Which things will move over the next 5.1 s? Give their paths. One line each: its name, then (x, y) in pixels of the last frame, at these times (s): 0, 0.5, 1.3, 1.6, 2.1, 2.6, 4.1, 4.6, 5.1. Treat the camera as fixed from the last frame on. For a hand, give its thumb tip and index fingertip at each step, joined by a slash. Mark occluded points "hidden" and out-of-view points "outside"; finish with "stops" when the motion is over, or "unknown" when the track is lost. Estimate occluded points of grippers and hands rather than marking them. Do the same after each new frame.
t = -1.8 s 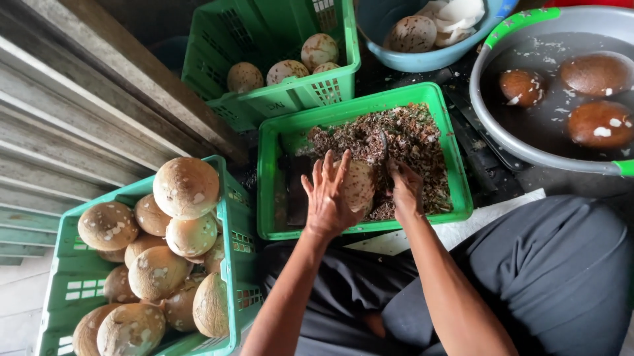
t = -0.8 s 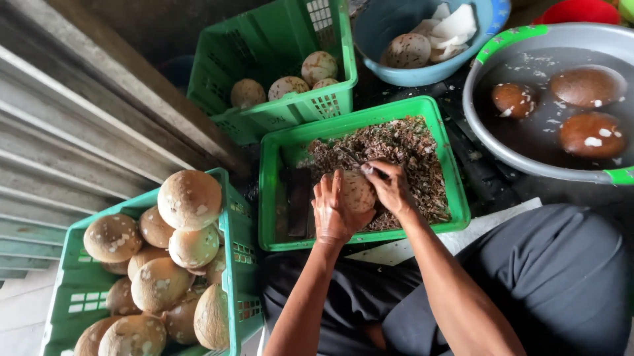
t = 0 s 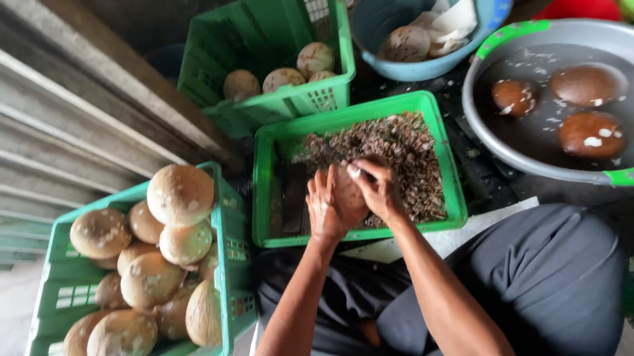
dark metal peeler: (359, 170) (344, 168) (362, 170) (344, 168) (377, 156) (368, 166) (363, 172) (356, 170) (331, 192)
right hand: (348, 168)/(348, 164) (348, 174)/(347, 173) (357, 178)/(362, 168) (341, 175)/(341, 170) (378, 163)/(377, 163) (356, 166)/(360, 162) (363, 172)/(361, 177) (353, 175)/(348, 174) (352, 200)/(344, 197)

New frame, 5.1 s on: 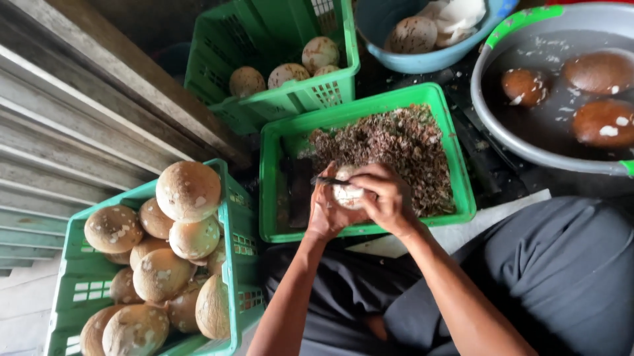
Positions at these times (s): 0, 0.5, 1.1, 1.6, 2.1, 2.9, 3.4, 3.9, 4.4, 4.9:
pale peeled speckled coconut: (350, 189) (355, 182) (346, 177) (461, 82) (537, 103) (535, 103) (516, 97) (529, 73) (307, 25) (281, 30)
dark metal peeler: (337, 182) (378, 161) (375, 172) (384, 168) (392, 163) stops
left hand: (369, 210)/(337, 163) (373, 204)/(339, 160) (367, 192)/(327, 158) (445, 140)/(422, 47) (283, 192)/(272, 161) (288, 200)/(281, 172) (289, 200)/(283, 173) (288, 203)/(282, 174) (284, 202)/(277, 175) (282, 203)/(279, 176)
right hand: (357, 189)/(349, 186) (366, 162)/(366, 157) (367, 169)/(357, 169) (455, 100)/(480, 52) (522, 126)/(542, 80) (571, 118)/(577, 132) (511, 112)/(503, 74) (514, 66)/(530, 36) outside/(286, 6) (286, 28)/(284, 33)

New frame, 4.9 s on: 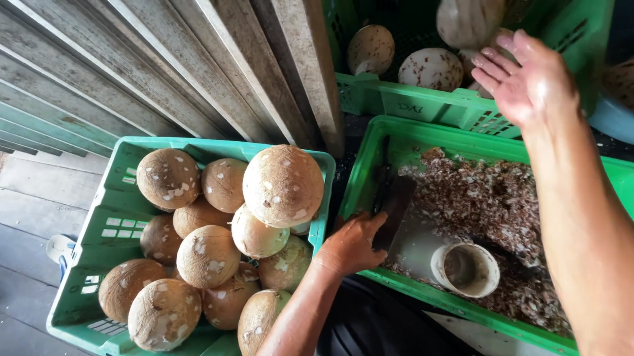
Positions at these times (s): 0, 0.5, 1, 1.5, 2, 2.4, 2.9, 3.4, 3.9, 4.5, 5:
pale peeled speckled coconut: (470, 20) (426, 43) stops
wet brown coconut with white spots: outside outside outside outside outside outside (487, 276) (494, 283) (504, 282) (482, 278) (481, 278)
dark metal peeler: (513, 254) (513, 254) (513, 254) (513, 254) (513, 254) (513, 254) (524, 265) (536, 277) (527, 270) (508, 253) (503, 241)
left hand: (382, 254)/(386, 214) (406, 215)/(411, 175) (437, 242)/(438, 199) (398, 267)/(396, 223) (399, 266)/(398, 220) (391, 261)/(389, 216) (392, 263)/(388, 219) (426, 273)/(425, 215) (527, 331)/(496, 246) (498, 330)/(485, 239) (496, 324)/(477, 244)
right hand: (514, 37)/(494, 36) outside outside outside outside outside (486, 305)/(512, 253) (546, 290)/(552, 285) (530, 276)/(543, 255) (524, 288)/(522, 258) (521, 266)/(512, 251)

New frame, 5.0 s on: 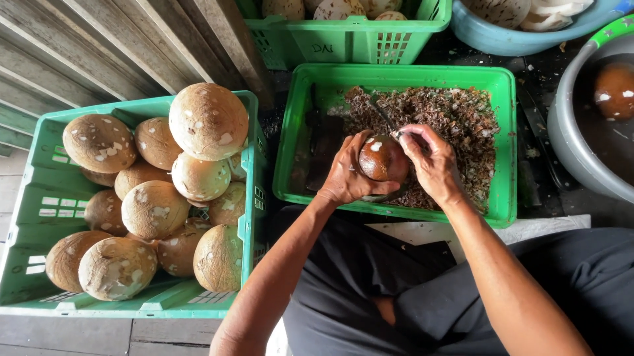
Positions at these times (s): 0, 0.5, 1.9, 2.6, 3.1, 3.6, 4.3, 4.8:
dark metal peeler: (389, 123) (342, 159) (373, 140) (384, 134) (419, 146) (361, 154) (375, 138) (376, 142)
left hand: (395, 191)/(374, 133) (397, 191)/(380, 137) (409, 182)/(375, 149) (412, 178)/(373, 136) (390, 200)/(391, 132) (411, 184)/(374, 134) (410, 185)/(380, 140) (413, 180)/(380, 136)
right hand: (403, 136)/(398, 129) (365, 160)/(363, 155) (388, 147)/(386, 143) (394, 143)/(394, 137) (420, 146)/(418, 144) (378, 154)/(379, 154) (391, 145)/(388, 145) (392, 151)/(388, 150)

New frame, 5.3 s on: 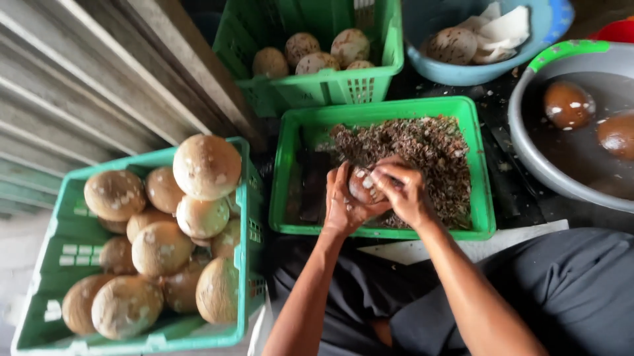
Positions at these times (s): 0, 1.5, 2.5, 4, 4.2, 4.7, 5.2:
dark metal peeler: (371, 171) (342, 175) (337, 172) (391, 161) (391, 159) (391, 159) (394, 175)
left hand: (388, 210)/(350, 164) (381, 198)/(340, 171) (383, 205)/(351, 166) (377, 222)/(370, 161) (393, 205)/(352, 160) (384, 220)/(351, 162) (378, 216)/(349, 165)
right hand: (372, 175)/(370, 173) (359, 181)/(355, 178) (355, 178)/(352, 176) (395, 170)/(390, 171) (395, 170)/(391, 171) (395, 169)/(391, 169) (389, 178)/(386, 166)

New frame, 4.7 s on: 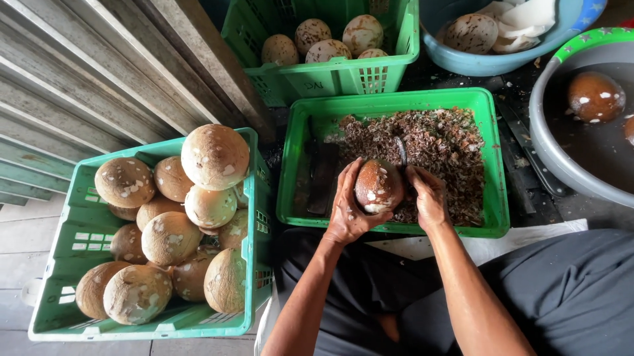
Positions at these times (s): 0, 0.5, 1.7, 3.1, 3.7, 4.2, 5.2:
wet brown coconut with white spots: (378, 186) (376, 186) (364, 180) stops
dark metal peeler: (402, 155) (405, 172) (420, 192) (420, 192) (420, 192) (416, 187) (375, 163)
broad-bladed knife: (519, 178) (519, 178) (519, 178) (365, 167) (458, 141) (463, 164) (463, 164)
left hand: (394, 218)/(361, 157) (387, 214)/(358, 161) (380, 201)/(347, 158) (382, 209)/(350, 162) (381, 201)/(349, 167) (383, 210)/(347, 157) (376, 212)/(353, 160)
right hand: (406, 166)/(402, 166) (399, 174)/(397, 162) (501, 174)/(505, 196) (397, 182)/(407, 179) (467, 153)/(485, 151) (421, 192)/(428, 183) (390, 179)/(385, 167)

